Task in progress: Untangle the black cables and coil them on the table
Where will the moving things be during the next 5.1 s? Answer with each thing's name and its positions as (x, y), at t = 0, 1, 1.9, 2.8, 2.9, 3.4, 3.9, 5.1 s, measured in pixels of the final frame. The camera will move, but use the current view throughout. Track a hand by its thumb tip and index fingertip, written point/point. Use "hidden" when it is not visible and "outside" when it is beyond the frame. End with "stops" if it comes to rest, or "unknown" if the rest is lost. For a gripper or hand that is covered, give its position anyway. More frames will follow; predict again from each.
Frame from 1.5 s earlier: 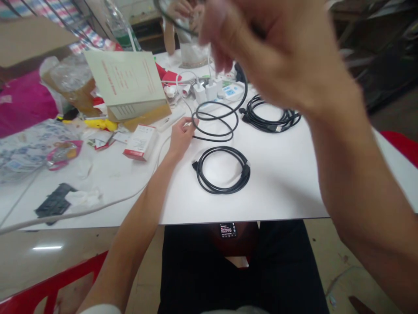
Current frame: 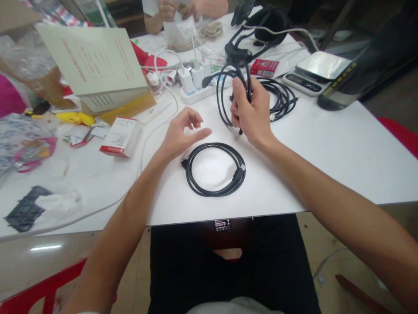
black cable: (214, 169) (207, 148) (207, 132) (211, 131) stops
black cable: (232, 94) (255, 51) (200, 127) (207, 120) (207, 122) (206, 131) (211, 142) (215, 142)
black cable: (278, 97) (278, 97) (278, 97) (278, 97) (278, 97) (278, 97) (278, 97) (269, 96)
left hand: (212, 132)/(201, 123) (202, 132)/(200, 128) (191, 114)/(190, 118) (178, 98)/(187, 107) (183, 100)/(188, 108) (193, 108)/(194, 110) (204, 123)/(201, 117) (198, 113)/(199, 113)
right hand: (232, 76)/(229, 101) (261, 49)/(250, 97) (194, 161)/(203, 152) (195, 149)/(206, 143) (195, 154)/(205, 145) (189, 164)/(202, 154) (210, 111)/(213, 126) (237, 103)/(250, 95)

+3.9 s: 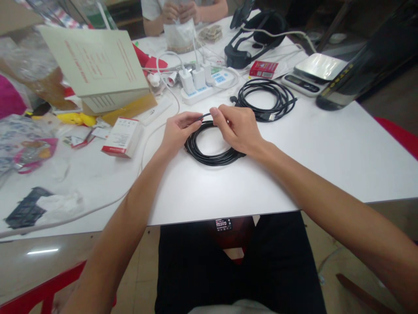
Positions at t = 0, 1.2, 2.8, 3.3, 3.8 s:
black cable: (213, 141) (216, 142) (222, 161) stops
black cable: (268, 98) (269, 96) (288, 60) hidden hidden
left hand: (206, 123)/(202, 117) (200, 113)/(201, 113) (215, 137)/(214, 132) (212, 137)/(211, 132) (212, 130)/(212, 122)
right hand: (212, 111)/(214, 126) (238, 103)/(250, 95) (266, 65)/(272, 48) unknown

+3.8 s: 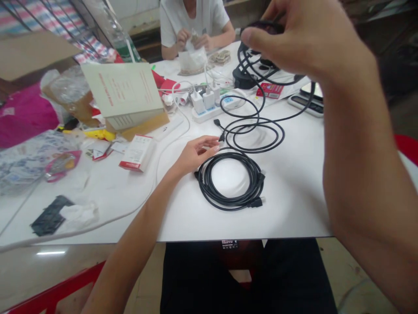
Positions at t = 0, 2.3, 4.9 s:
left hand: (220, 150)/(221, 141) outside (250, 129)/(241, 124)

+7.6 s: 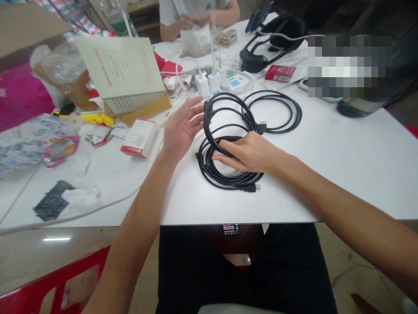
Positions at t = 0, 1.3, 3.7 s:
black cable: (230, 129) (224, 142) (222, 118)
left hand: (187, 96)/(202, 100) (216, 123)/(213, 121) (211, 120)/(209, 131)
right hand: (215, 160)/(227, 154) (212, 170)/(223, 157) outside/(237, 54)

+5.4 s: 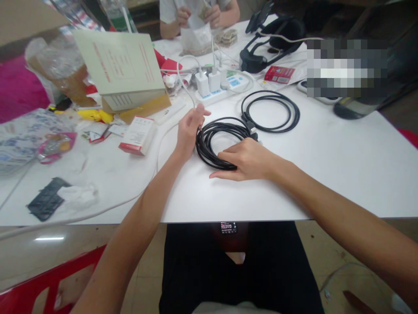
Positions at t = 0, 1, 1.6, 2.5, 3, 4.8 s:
black cable: (223, 143) (229, 152) stops
black cable: (271, 112) (271, 112) (279, 105) (282, 95) (289, 53) hidden
right hand: (212, 178)/(228, 165) (247, 117)/(257, 110) (245, 122)/(253, 119) (259, 114)/(267, 110) (280, 83)/(277, 82) unknown

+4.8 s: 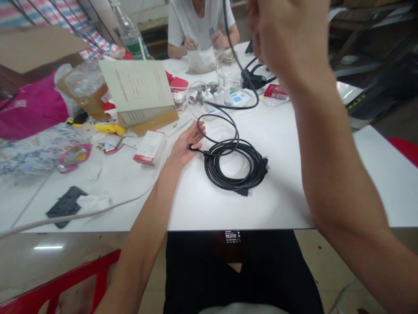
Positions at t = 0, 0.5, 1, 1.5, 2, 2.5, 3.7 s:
black cable: hidden hidden hidden (209, 135) (217, 126) (241, 112) (255, 109)
left hand: (197, 121)/(201, 122) (195, 120)/(198, 124) (193, 117)/(201, 121) (190, 116)/(200, 122) (193, 116)/(201, 119) (214, 130)/(214, 130) (222, 139)/(218, 132)

